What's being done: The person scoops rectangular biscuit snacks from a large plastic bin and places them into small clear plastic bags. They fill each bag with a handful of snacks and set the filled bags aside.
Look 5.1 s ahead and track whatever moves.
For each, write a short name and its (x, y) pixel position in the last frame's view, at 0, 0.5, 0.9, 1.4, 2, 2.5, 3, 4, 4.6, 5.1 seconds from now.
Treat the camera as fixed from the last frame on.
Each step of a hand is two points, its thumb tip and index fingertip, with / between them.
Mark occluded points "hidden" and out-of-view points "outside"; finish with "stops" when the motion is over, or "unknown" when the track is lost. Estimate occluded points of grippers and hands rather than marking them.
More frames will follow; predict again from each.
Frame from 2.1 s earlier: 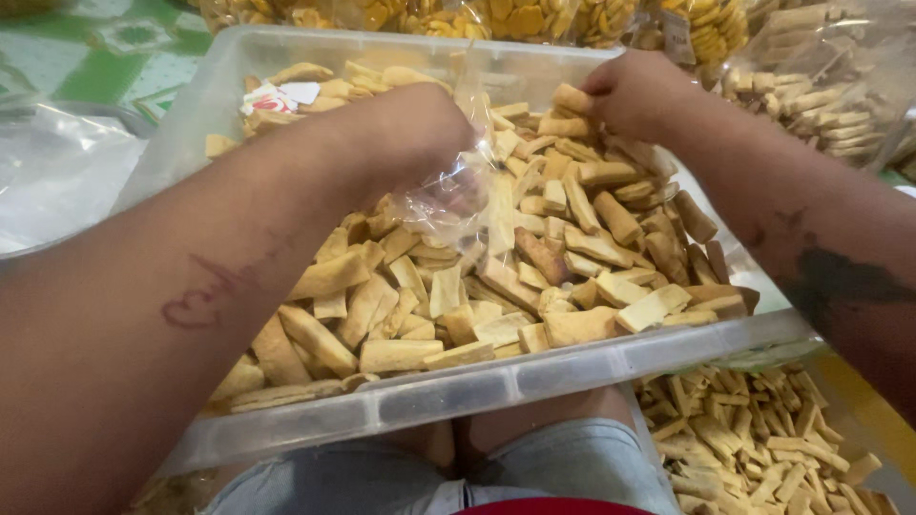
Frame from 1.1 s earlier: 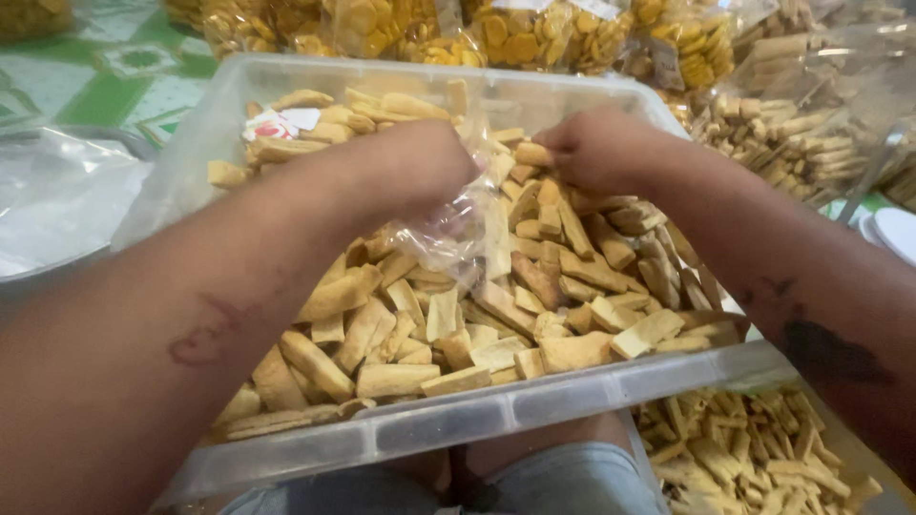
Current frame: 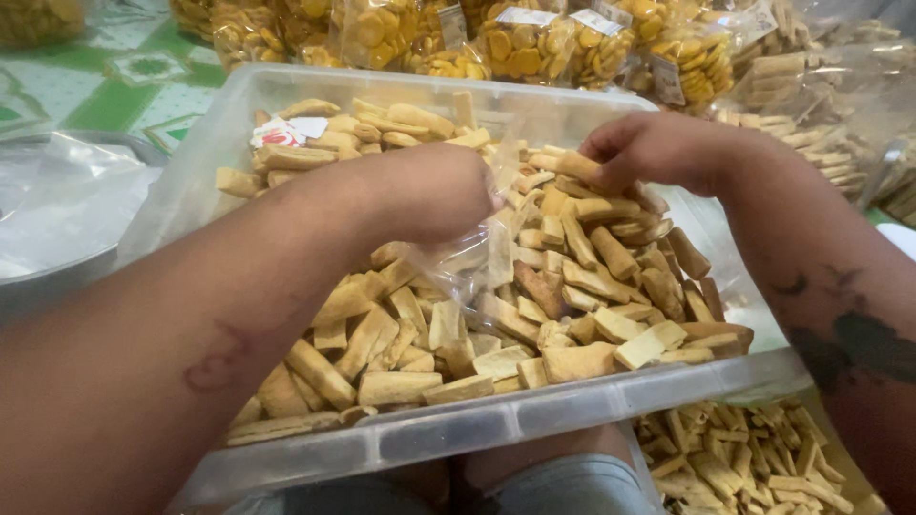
small clear plastic bag: (472, 240) (473, 239) (474, 244) (472, 238) (471, 239) (458, 247) (539, 208) (503, 117) (487, 127) (535, 127)
small bunch of rectangular biscuits: (580, 167) (578, 165) (577, 169) (586, 166) (586, 182) (578, 199) (566, 186) (529, 128) (450, 129) (507, 139)
left hand: (499, 203)/(466, 214) (500, 205)/(467, 218) (495, 210)/(467, 217) (498, 203)/(465, 214) (497, 205)/(464, 214) (478, 220)/(454, 207) (526, 117)/(539, 147) (482, 104)/(491, 112) (521, 111)/(536, 125) (479, 73)/(502, 131)
right hand: (599, 179)/(580, 172) (592, 181)/(571, 177) (597, 181)/(582, 177) (605, 170)/(597, 154) (609, 190)/(588, 175) (588, 202)/(570, 179) (574, 196)/(567, 143) (522, 156)/(526, 109) (498, 174)/(493, 118) (557, 171)/(537, 128)

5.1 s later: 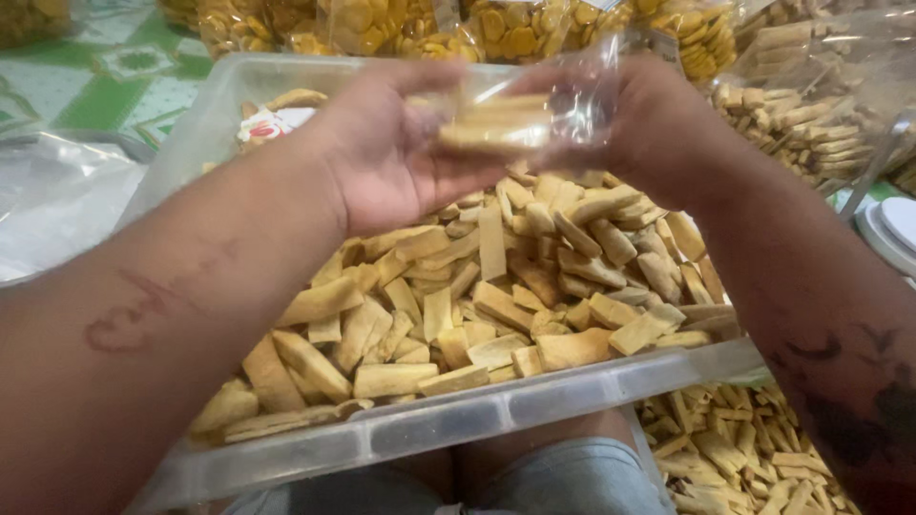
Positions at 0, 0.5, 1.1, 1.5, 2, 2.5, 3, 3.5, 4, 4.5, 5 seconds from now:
small clear plastic bag: (522, 112) (525, 124) (509, 128) (503, 122) (527, 127) (533, 137) (528, 163) (524, 162) (512, 110) (543, 136) (519, 135)
small bunch of rectangular biscuits: (494, 124) (487, 142) (473, 144) (472, 141) (496, 148) (506, 166) (491, 187) (489, 185) (479, 140) (504, 169) (486, 162)
rectangular biscuit: hidden hidden (607, 198) (620, 173) (592, 100) (523, 124) (504, 150) (504, 149) (487, 96) (519, 128) (490, 120)
rectangular biscuit: hidden hidden hidden hidden hidden hidden hidden (590, 188) (639, 75) (571, 104) (504, 103)
left hand: (460, 57)/(489, 117) (485, 89)/(502, 115) (460, 97)/(467, 109) (452, 94)/(463, 111) (486, 95)/(493, 112) (505, 112)/(519, 123) (496, 134)/(499, 145) (493, 133)/(496, 144) (463, 86)/(471, 102) (510, 100)/(516, 120) (485, 91)/(498, 116)
right hand: (546, 156)/(525, 112) (565, 149)/(549, 146) (616, 215)/(601, 183) (642, 168)/(628, 157) (623, 116)/(624, 100) (582, 111)/(574, 115) (628, 217)/(640, 200) (612, 197)/(602, 184) (676, 78)/(664, 63) (602, 132)/(576, 103) (616, 160)/(603, 163)

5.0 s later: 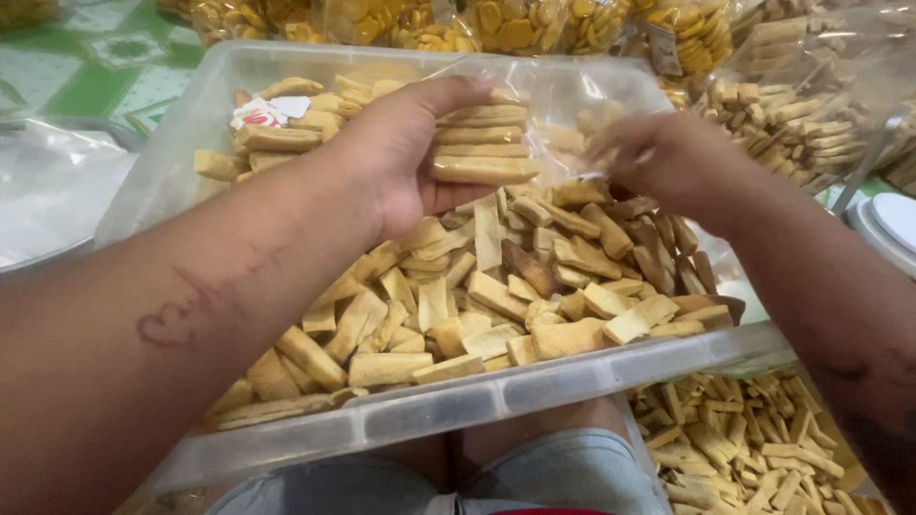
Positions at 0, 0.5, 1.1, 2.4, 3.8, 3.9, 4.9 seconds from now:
small clear plastic bag: (515, 129) (514, 120) (550, 140) (506, 119) (554, 122) (550, 118) (566, 118)
small bunch of rectangular biscuits: (482, 156) (476, 145) (522, 178) (478, 160) (531, 173) (524, 169) (529, 176)
rectangular biscuit: (487, 114) (472, 111) (515, 135) (468, 121) (512, 134) stops
rectangular biscuit: (501, 97) (477, 93) (535, 111) (477, 99) (524, 103) (514, 100) (509, 106)
rectangular biscuit: (570, 140) (619, 91) (579, 93) (484, 79) hidden hidden hidden
rectangular biscuit: hidden hidden hidden (644, 60) (571, 65) (584, 59) (614, 48)
left hand: (482, 85)/(495, 110) (444, 66)/(468, 99) (521, 91)/(525, 116) (463, 70)/(478, 90) (511, 68)/(516, 85) (508, 65)/(510, 82) (514, 50)/(518, 85)
right hand: (611, 155)/(598, 159) (641, 108)/(634, 102) (622, 110)/(599, 94) (678, 68)/(657, 64) (638, 89)/(633, 78) (637, 77)/(636, 67) (659, 59)/(650, 49)

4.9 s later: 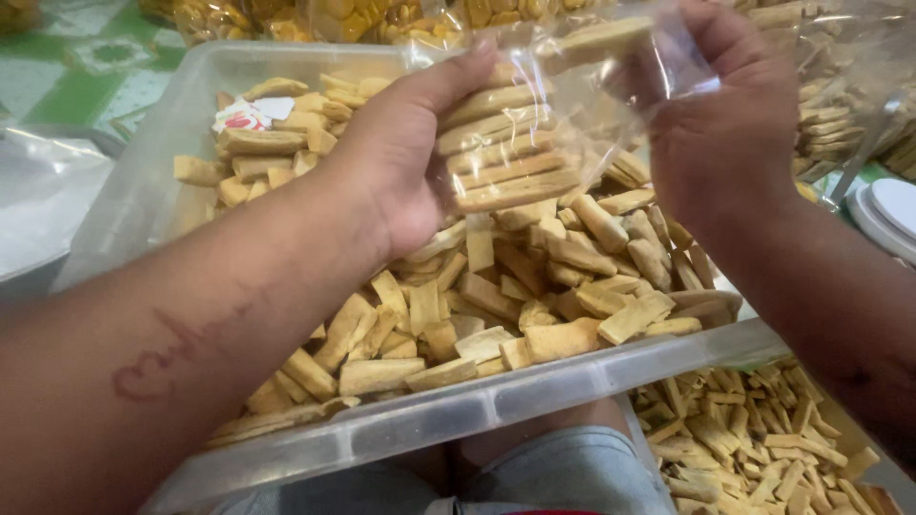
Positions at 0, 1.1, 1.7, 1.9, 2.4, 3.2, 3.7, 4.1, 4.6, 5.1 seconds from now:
small clear plastic bag: (551, 114) (562, 136) (547, 151) (558, 160) (566, 161) (544, 179) (520, 181) (508, 184) (507, 198) (512, 201)
small bunch of rectangular biscuits: (515, 175) (530, 195) (508, 207) (528, 226) (543, 228) (521, 242) (487, 236) (481, 229) (470, 248) (483, 250)
rectangular biscuit: (495, 132) (515, 150) (494, 162) (516, 181) (530, 183) (506, 198) (483, 192) (477, 189) (468, 209) (480, 210)
rectangular biscuit: (492, 103) (520, 120) (497, 136) (515, 156) (529, 158) (509, 173) (488, 170) (482, 168) (475, 188) (483, 188)
rectangular biscuit: hidden (533, 91) (513, 111) (532, 129) (547, 128) (524, 147) (500, 150) (496, 150) (484, 170) (483, 167)
rectangular biscuit: (598, 40) (541, 58) (510, 83) (517, 99) (532, 98) (503, 121) hidden hidden hidden (497, 141)
left hand: (494, 44)/(502, 80) (512, 67)/(525, 97) (502, 87)/(520, 114) (519, 103)/(536, 124) (532, 104)/(547, 125) (511, 109)/(529, 137) (504, 108)/(521, 137) (497, 117)/(511, 143) (494, 142)/(513, 158) (468, 130)/(482, 149)
right hand: (645, 50)/(636, 40) (609, 76)/(611, 74) (581, 114)/(577, 130) (567, 104)/(569, 94) (578, 101)/(595, 100) (556, 142)/(561, 137) (551, 144)/(529, 150) (556, 173)/(518, 136) (551, 200)/(524, 181) (557, 195)/(528, 169)

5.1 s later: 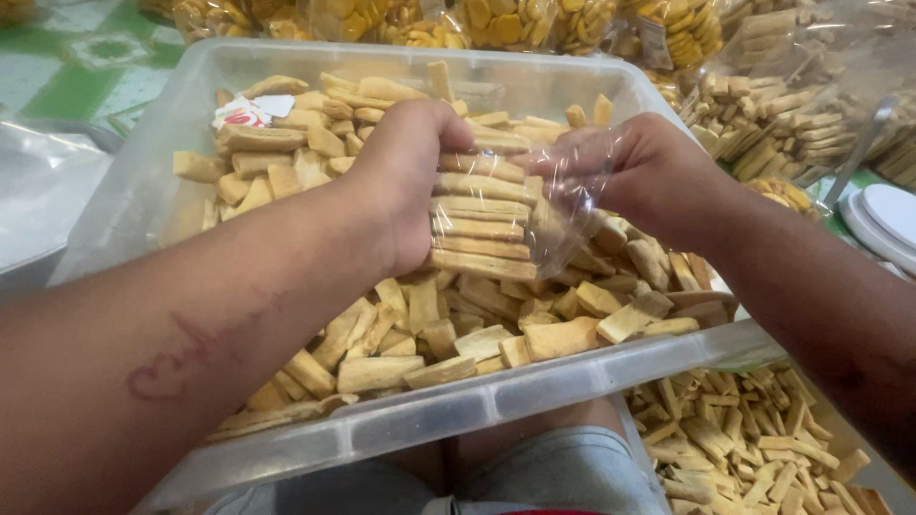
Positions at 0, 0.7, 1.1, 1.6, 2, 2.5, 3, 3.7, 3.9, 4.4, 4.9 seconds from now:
small clear plastic bag: (512, 200) (512, 185) (512, 193) (489, 149) (502, 191) (501, 196) (508, 206) (481, 147) (486, 146) (521, 166) (530, 188)
small bunch of rectangular biscuits: (484, 249) (478, 232) (480, 233) (453, 192) (456, 229) (449, 230) (458, 239) (445, 186) (452, 184) (486, 212) (497, 237)
rectangular biscuit: (481, 209) (479, 192) (480, 194) (450, 152) (461, 190) (454, 192) (463, 201) (433, 150) (445, 148) (480, 172) (497, 199)
rectangular biscuit: (484, 187) (486, 172) (489, 176) (456, 130) (470, 172) (467, 175) (473, 184) (435, 128) (448, 127) (486, 149) (504, 179)
rectangular biscuit: (498, 140) hidden hidden (446, 78) hidden hidden hidden (429, 86) (446, 85) hidden hidden
rectangular biscuit: hidden hidden hidden hidden hidden hidden hidden (608, 112) (590, 108) (554, 117) (553, 143)
left hand: (470, 129)/(484, 149) (491, 125)/(499, 143) (497, 133)/(503, 154) (459, 89)/(475, 105) (483, 132)/(490, 147) (483, 136)/(491, 153) (490, 143)/(496, 158) (432, 86)/(446, 101) (441, 87)/(457, 105) (489, 101)/(505, 126) (521, 137)/(531, 157)
right hand: (557, 194)/(528, 169) (561, 184)/(537, 163) (561, 177)/(526, 158) (601, 140)/(593, 135) (573, 171)/(561, 165) (579, 157)/(562, 148) (572, 124)/(579, 125) (632, 125)/(625, 131) (615, 124)/(601, 121) (580, 133)/(571, 119) (574, 153)/(560, 154)

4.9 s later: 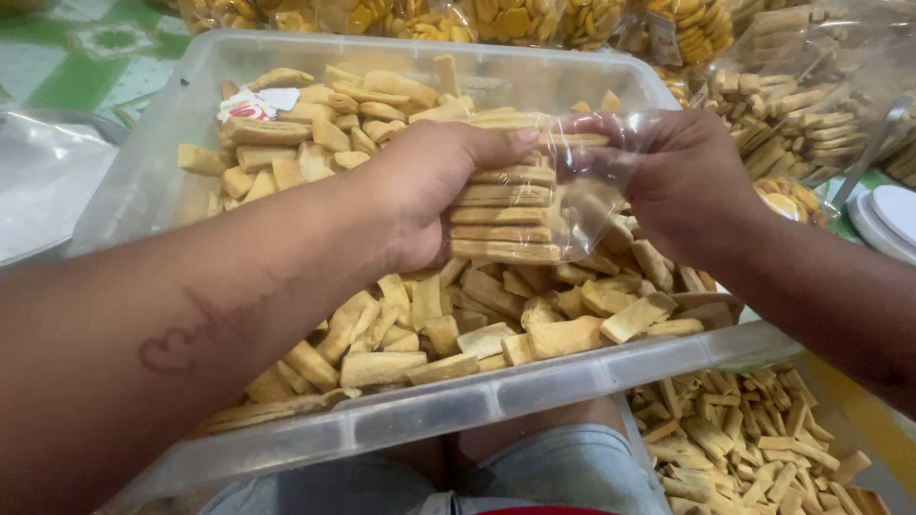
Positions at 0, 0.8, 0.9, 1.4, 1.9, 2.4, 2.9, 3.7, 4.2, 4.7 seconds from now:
small clear plastic bag: (537, 186) (530, 192) (529, 196) (531, 208) (530, 196) (530, 176) (549, 156) (561, 159) (545, 169) (543, 178)
small bunch of rectangular biscuits: (502, 235) (498, 241) (497, 246) (507, 256) (508, 245) (499, 228) (522, 204) (535, 213) (519, 224) (525, 229)
rectangular biscuit: (504, 196) (498, 204) (499, 209) (506, 219) (503, 207) (492, 193) (509, 166) (544, 177) (539, 186) (534, 195)
rectangular biscuit: (511, 176) (507, 184) (509, 190) (514, 200) (507, 187) (496, 171) (511, 144) hidden hidden hidden
rectangular biscuit: (561, 140) (548, 151) (551, 161) (550, 164) (530, 154) (520, 138) (516, 119) (528, 133) (516, 151) (523, 157)
left hand: (529, 135)/(538, 154) (519, 145)/(522, 152) (528, 152)/(534, 162) (538, 164)/(543, 173) (520, 151)/(516, 147) (492, 133)/(501, 142) (490, 105)/(493, 107) (550, 144)/(531, 124) (541, 169)/(560, 157) (538, 167)/(556, 162)
right hand: (582, 151)/(568, 152) (569, 173)/(567, 145) (571, 179)/(566, 151) (568, 178)/(562, 154) (576, 146)/(551, 159) (593, 145)/(575, 140) (632, 152)/(607, 139) (592, 131)/(580, 139) (567, 166)/(561, 170) (563, 172)/(563, 165)

